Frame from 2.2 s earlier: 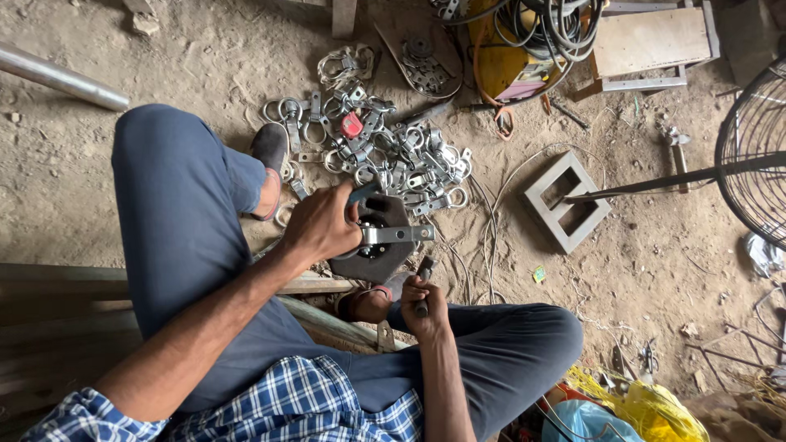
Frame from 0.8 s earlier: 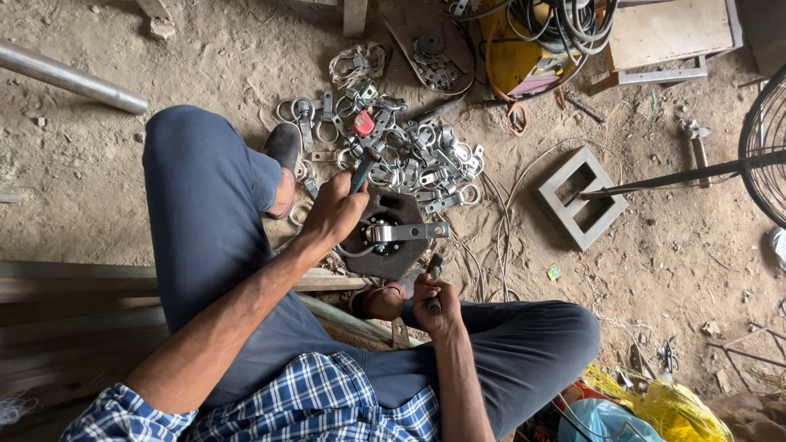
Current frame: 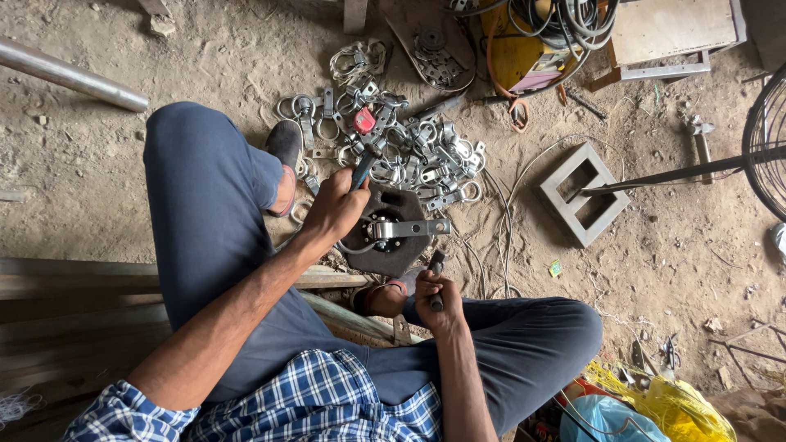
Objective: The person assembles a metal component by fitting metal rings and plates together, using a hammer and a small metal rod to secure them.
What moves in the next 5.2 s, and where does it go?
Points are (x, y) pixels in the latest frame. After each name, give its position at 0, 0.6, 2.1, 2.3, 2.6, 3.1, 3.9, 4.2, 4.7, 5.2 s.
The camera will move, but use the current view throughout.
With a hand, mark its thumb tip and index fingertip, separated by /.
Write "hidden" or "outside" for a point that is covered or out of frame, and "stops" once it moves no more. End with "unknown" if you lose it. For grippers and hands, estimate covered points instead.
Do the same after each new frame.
small blue metal punch rod: (361, 173) (362, 171) (363, 170) (361, 170) (361, 169) (360, 170) (362, 168) (366, 162) (346, 185) (397, 176)
left hand: (363, 193)/(361, 197) (365, 190)/(363, 196) (363, 191)/(361, 198) (364, 188)/(360, 197) (365, 187)/(361, 197) (365, 188)/(360, 196) (367, 184)/(364, 193) (371, 177)/(363, 176) (341, 209)/(335, 175) (398, 198)/(393, 192)

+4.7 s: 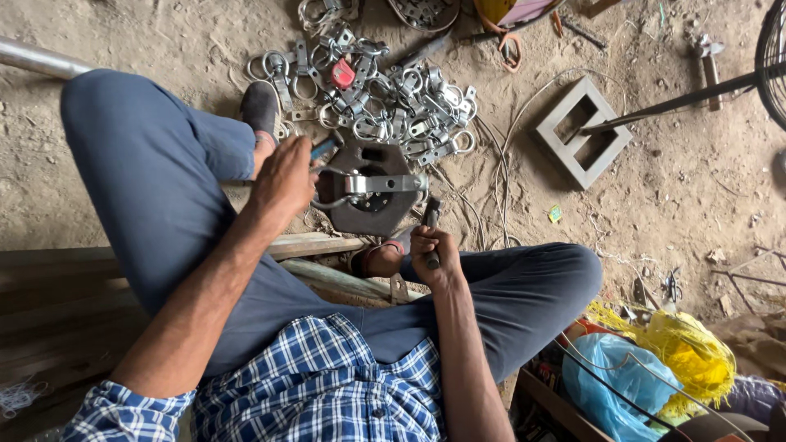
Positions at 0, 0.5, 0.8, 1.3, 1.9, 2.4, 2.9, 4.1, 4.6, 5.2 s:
sledge hammer with dark handle: (431, 222) (431, 222) (432, 221) (433, 222) (469, 205) (480, 208) (623, 338) (503, 280) (502, 278) (503, 271)
small blue metal punch rod: (321, 150) (369, 132) (373, 170) (378, 176) (402, 185) (403, 179) (408, 181) (375, 170) stops
metal ring with folded strap plate: (366, 184) (374, 189) (395, 192) (400, 193) (321, 181) stops
left hand: (319, 176)/(308, 140) (373, 156)/(368, 150) (394, 187)/(395, 171) (397, 194)/(397, 176) (413, 195)/(412, 185) (408, 196)/(408, 186) (410, 194)/(409, 185) (400, 187)/(399, 175) stops
right hand: (425, 229)/(426, 229) (425, 229)/(427, 229) (426, 230)/(428, 230) (425, 229)/(428, 231) (458, 225)/(446, 233) (471, 254)/(450, 268) (590, 322)/(561, 312) (502, 311)/(468, 319) stops

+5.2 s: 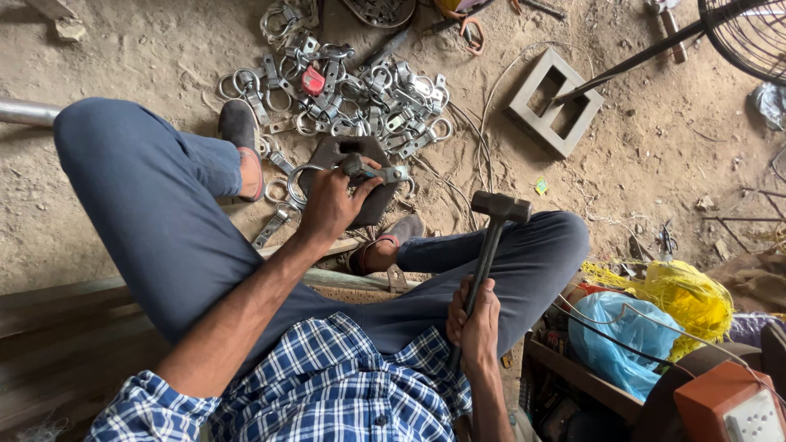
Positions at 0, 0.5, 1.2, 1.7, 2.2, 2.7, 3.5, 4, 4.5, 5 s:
sledge hammer with dark handle: (490, 246) (448, 220) (461, 222) (476, 242) (470, 240) (469, 238) (613, 271) (444, 223) (461, 237) (464, 234)
small blue metal punch rod: (352, 168) (376, 174) (391, 176) (349, 161) (347, 159) (362, 157) (382, 157) (359, 154) (338, 158) (344, 162)
left hand: (381, 181)/(377, 169) (390, 187)/(380, 183) (392, 184)/(380, 177) (368, 171)/(367, 166) (371, 171)/(368, 165) (378, 172)/(370, 165) (378, 172)/(370, 165) (373, 168)/(371, 160) (363, 170)/(360, 162) (369, 175)/(363, 167)
right hand: (493, 282)/(462, 293) (449, 268)/(443, 284) (451, 248)/(466, 249) (473, 276)/(454, 293) (472, 274)/(450, 289) (470, 272)/(449, 288) (494, 238)/(494, 263) (449, 266)/(435, 281) (463, 271)/(440, 287) (465, 268)/(443, 284)

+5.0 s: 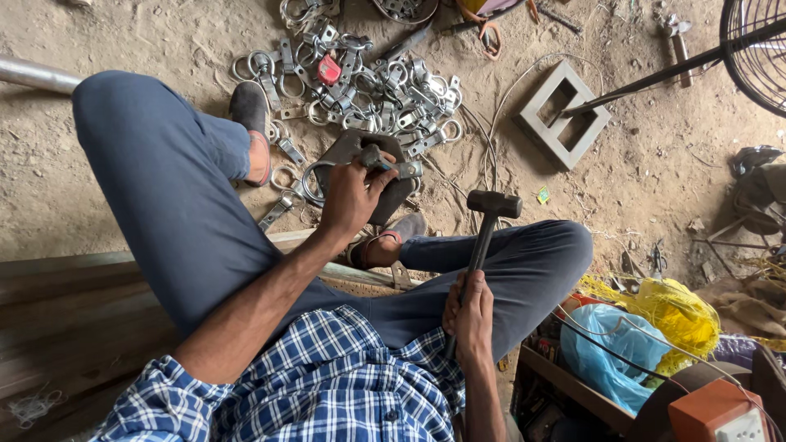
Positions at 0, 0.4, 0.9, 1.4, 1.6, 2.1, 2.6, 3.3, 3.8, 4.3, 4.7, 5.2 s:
sledge hammer with dark handle: (483, 241) (489, 226) (450, 196) (683, 278) (427, 193) (472, 282) (464, 273) (461, 270) (460, 271) (455, 234) (606, 195) (449, 140)
small blue metal punch rod: (371, 158) (387, 162) (396, 165) (400, 166) (398, 170) (380, 165) (294, 364) (262, 349) stops
metal ring with folded strap plate: (398, 171) (398, 171) (398, 171) (398, 171) (398, 171) (398, 171) (398, 171) (398, 171) (364, 178) (362, 176) (360, 184) (357, 180)
left hand: (396, 173)/(390, 165) (404, 177)/(391, 173) (405, 180)/(393, 170) (405, 182)/(391, 170) (403, 179)/(390, 166) (396, 183)/(384, 180) (264, 374)/(271, 356) (260, 383)/(242, 341) (317, 199)/(329, 182) (321, 190)/(322, 185) (315, 200)/(318, 198) (314, 199)/(317, 201)
right hand: (482, 274)/(457, 287) (502, 236)/(471, 238) (452, 217)/(440, 233) (575, 255)/(557, 260) (454, 226)/(463, 228) (475, 291)/(456, 309) (469, 280)/(450, 300) (467, 278)/(449, 301) (467, 278)/(451, 299) (461, 242)/(449, 267) (540, 219)/(525, 215) (456, 172)/(445, 197)

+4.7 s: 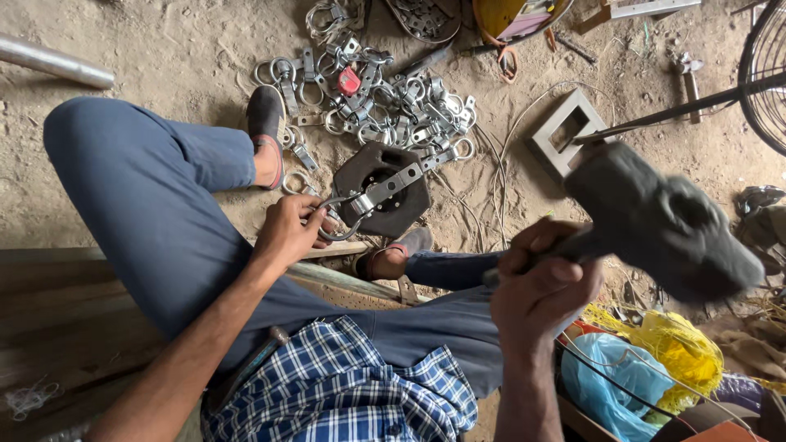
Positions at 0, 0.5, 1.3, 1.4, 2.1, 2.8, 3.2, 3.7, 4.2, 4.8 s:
sledge hammer with dark handle: (620, 233) (465, 164) (444, 203) (444, 202) (441, 200) (452, 203) stops
metal ring with folded strap plate: (371, 198) (369, 194) (370, 197) (370, 197) (370, 197) (369, 196) (367, 194) (362, 191) (359, 183) (359, 183)
left hand: (325, 211)/(328, 209) (324, 209)/(327, 211) (335, 165)/(338, 197) (335, 166)/(339, 197) (335, 177)/(337, 186) (349, 201)/(316, 172) (352, 227)/(336, 201) (347, 209)/(330, 215) (336, 193)/(324, 196) (314, 206)/(322, 189)
right hand: (551, 251)/(537, 246) (470, 196)/(456, 219) (415, 209)/(428, 219) (415, 209)/(427, 221) (417, 208)/(425, 220) (438, 201)/(435, 211) (429, 204)/(439, 220) stops

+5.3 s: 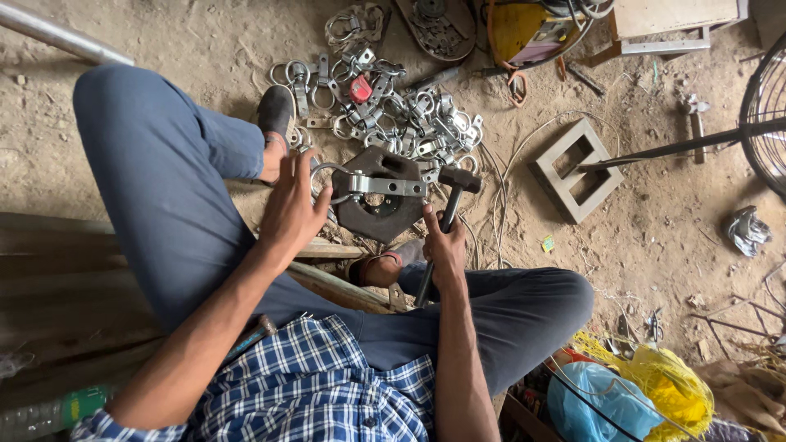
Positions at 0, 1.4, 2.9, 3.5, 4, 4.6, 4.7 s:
sledge hammer with dark handle: (451, 209) (468, 202) (496, 219) (493, 220) (506, 201) (464, 233) (472, 247)
small blue metal punch rod: (247, 343) (268, 337) (402, 164) (416, 171) (412, 173) (422, 165) (413, 153)
metal ring with folded strap plate: (368, 185) (339, 179) stops
left hand: (330, 185)/(314, 157) (256, 352)/(264, 309) (420, 182)/(417, 173) (424, 188)/(421, 181) (415, 185)/(414, 177) (420, 181)/(420, 177) (418, 173)/(417, 171)
right hand: (426, 209)/(437, 224) (437, 201)/(445, 211) (469, 213)/(473, 228) (492, 229)/(470, 242) (505, 240)/(506, 238) (456, 253)/(443, 268) (465, 265)/(448, 281)

